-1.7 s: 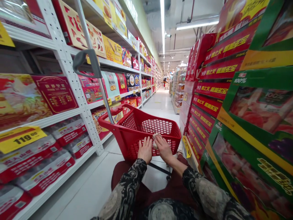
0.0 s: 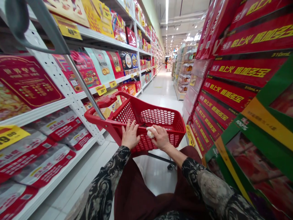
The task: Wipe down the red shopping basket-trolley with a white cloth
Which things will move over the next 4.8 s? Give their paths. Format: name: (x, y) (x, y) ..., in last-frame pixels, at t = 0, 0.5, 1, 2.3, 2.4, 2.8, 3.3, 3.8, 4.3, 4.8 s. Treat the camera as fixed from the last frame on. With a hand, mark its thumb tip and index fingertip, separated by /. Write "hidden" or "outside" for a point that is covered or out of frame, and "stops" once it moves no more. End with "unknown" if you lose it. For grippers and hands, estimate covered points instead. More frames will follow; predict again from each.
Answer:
red shopping basket-trolley: (142, 127) (146, 118) (151, 113) (150, 114) (150, 114) (150, 114) (148, 117) (145, 119) stops
crumpled white cloth: (150, 133) (151, 123) (154, 120) (164, 130) (163, 131) (167, 125) (169, 121) (159, 119) (146, 121) (142, 124)
left hand: (138, 135)/(138, 125) (142, 126)/(142, 117) (145, 120)/(145, 112) (165, 129)/(165, 130) (164, 129)/(165, 131) (169, 131)/(171, 127) (154, 136)/(156, 126) (150, 135)/(150, 125) (141, 136)/(141, 125) (135, 135)/(134, 125)
right hand: (152, 137)/(149, 129) (153, 124)/(151, 120) (156, 122)/(151, 119) (166, 136)/(166, 122) (165, 136)/(164, 122) (169, 131)/(164, 127) (170, 128)/(164, 125) (159, 128)/(154, 124) (147, 130)/(142, 127) (142, 132)/(136, 129)

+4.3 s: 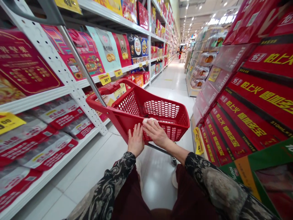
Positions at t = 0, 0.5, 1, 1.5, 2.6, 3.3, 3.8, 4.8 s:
red shopping basket-trolley: (144, 117) (146, 118) (145, 117) (144, 115) (150, 114) (157, 111) (168, 107) (175, 105)
crumpled white cloth: (149, 122) (143, 125) (141, 127) (131, 120) (169, 119) (169, 116) (149, 110) (154, 115)
left hand: (142, 139)/(142, 126) (134, 137)/(134, 125) (127, 139)/(124, 127) (125, 135)/(121, 123) (143, 124)/(143, 112) (116, 111)/(117, 102) (134, 113)/(136, 103) (141, 112)/(140, 97)
right hand: (149, 134)/(142, 129) (143, 135)/(136, 131) (139, 137)/(134, 134) (129, 130)/(125, 127) (174, 122)/(167, 114) (173, 116)/(168, 111) (154, 113)/(149, 102) (159, 119)/(153, 109)

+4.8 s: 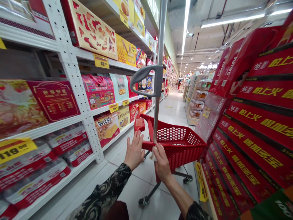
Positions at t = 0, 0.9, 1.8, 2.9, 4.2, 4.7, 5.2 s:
red shopping basket-trolley: (172, 145) (170, 147) (171, 146) (172, 145) (173, 145) (171, 142) (158, 138)
crumpled white cloth: (153, 153) (150, 110) (151, 132) (154, 148) (161, 161) (159, 157) (169, 151)
left hand: (143, 149)/(143, 135) (146, 143)/(144, 132) (144, 143)/(142, 131) (147, 149)/(147, 139) (149, 172)/(152, 153) (144, 158)/(143, 149) (160, 157)/(161, 150)
right hand: (158, 157)/(153, 148) (149, 123)/(143, 119) (151, 144)/(147, 140) (158, 156)/(149, 149) (167, 169)/(159, 161) (161, 162)/(160, 152) (170, 155)/(171, 145)

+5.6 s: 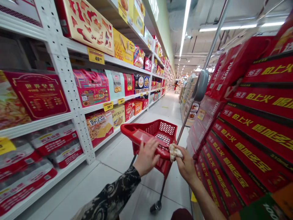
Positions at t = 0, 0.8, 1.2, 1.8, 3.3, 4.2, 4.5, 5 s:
crumpled white cloth: (174, 152) (169, 150) (162, 149) (155, 146) (160, 141) (158, 143) (152, 144) (142, 138)
left hand: (158, 153)/(160, 142) (149, 155)/(150, 141) (147, 155)/(148, 141) (146, 157)/(147, 142) (158, 143)/(159, 134) (156, 146)/(157, 138) (152, 145)/(152, 138) (143, 139)/(143, 134)
right hand: (178, 156)/(174, 147) (170, 152)/(168, 142) (162, 153)/(158, 148) (154, 151)/(150, 148) (162, 145)/(162, 130) (172, 152)/(172, 143) (170, 153)/(169, 143) (169, 156)/(168, 145)

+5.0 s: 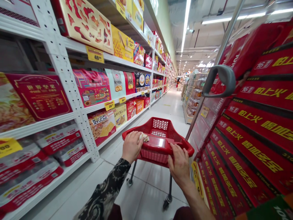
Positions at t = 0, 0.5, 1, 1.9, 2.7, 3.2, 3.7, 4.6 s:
crumpled white cloth: (144, 137) (167, 147) (182, 149) (160, 143) (152, 136) (156, 137) (163, 141) (153, 141)
left hand: (144, 138)/(144, 133) (166, 149)/(168, 141) (182, 152)/(184, 146) (158, 145)/(161, 139) (150, 135)/(151, 131) (157, 138)/(158, 135) (162, 142)/(162, 136) (152, 142)/(152, 137)
right hand: (171, 155)/(171, 144) (184, 152)/(184, 141) (185, 153)/(187, 142) (181, 155)/(180, 145) (172, 153)/(170, 145) (174, 155)/(172, 146) (175, 155)/(172, 146) (182, 147)/(181, 141)

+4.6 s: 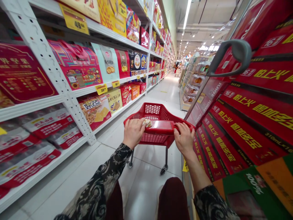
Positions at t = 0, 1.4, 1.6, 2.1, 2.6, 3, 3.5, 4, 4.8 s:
red shopping basket-trolley: (156, 125) (159, 122) (156, 121) (153, 125) (154, 128) (153, 129) (153, 129) (153, 129) (152, 131)
crumpled white cloth: (146, 123) (156, 130) (161, 131) (176, 135) (180, 137) (181, 136) (173, 135) (165, 134) (159, 134)
left hand: (145, 124)/(146, 120) (154, 130)/(156, 128) (158, 131)/(161, 129) (175, 137)/(177, 135) (178, 139)/(181, 134) (179, 142)/(182, 135) (173, 138)/(175, 133) (166, 134)/(167, 134) (158, 135)/(159, 132)
right hand: (175, 129)/(174, 124) (171, 128)/(168, 121) (165, 133)/(163, 128) (181, 136)/(179, 128) (188, 138)/(187, 128) (186, 138)/(187, 129) (178, 135)/(177, 127) (167, 136)/(167, 130) (172, 139)/(171, 134)

